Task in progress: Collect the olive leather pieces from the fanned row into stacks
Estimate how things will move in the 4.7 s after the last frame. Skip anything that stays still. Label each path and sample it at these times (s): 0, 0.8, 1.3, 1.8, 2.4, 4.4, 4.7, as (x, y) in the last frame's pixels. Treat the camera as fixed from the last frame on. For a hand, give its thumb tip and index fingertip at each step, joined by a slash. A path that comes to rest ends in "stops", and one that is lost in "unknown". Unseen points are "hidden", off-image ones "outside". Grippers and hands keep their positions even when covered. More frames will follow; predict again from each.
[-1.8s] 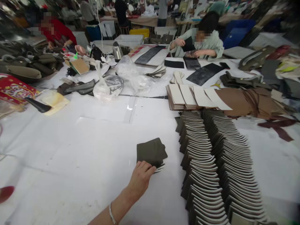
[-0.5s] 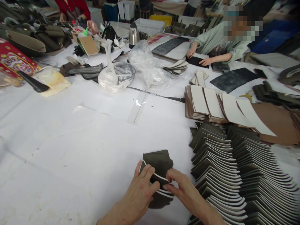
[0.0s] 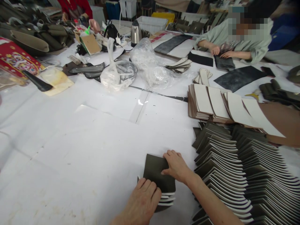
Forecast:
stack of olive leather pieces: (158, 181) outside outside outside outside hidden hidden
left hand: (156, 202)/(160, 192) outside outside outside outside outside outside
right hand: (162, 172)/(162, 161) outside outside outside outside unknown

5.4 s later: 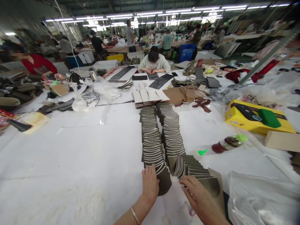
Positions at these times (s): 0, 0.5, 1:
left hand: (155, 179)/(155, 165) (156, 179)/(158, 166) (157, 177)/(157, 158)

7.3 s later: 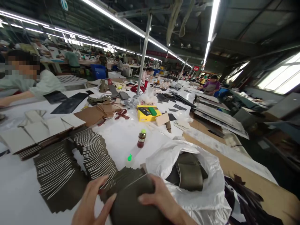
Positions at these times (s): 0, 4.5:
left hand: (117, 185)/(115, 174) (69, 193)/(62, 176)
right hand: (142, 200)/(142, 183) (85, 181)/(73, 170)

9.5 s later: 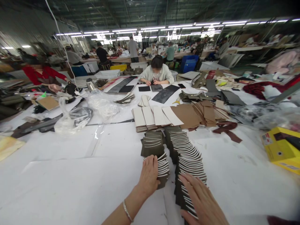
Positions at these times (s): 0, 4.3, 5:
stack of olive leather pieces: (152, 143) (144, 152) outside
left hand: (157, 180)/(159, 158) (144, 162)/(135, 145) outside

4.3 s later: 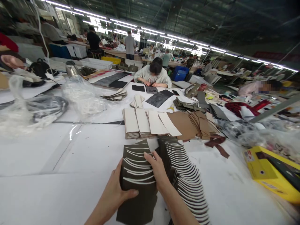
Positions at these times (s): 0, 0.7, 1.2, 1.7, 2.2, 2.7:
stack of olive leather pieces: (138, 178) outside outside outside outside outside
left hand: (135, 191)/(123, 160) outside outside outside outside outside

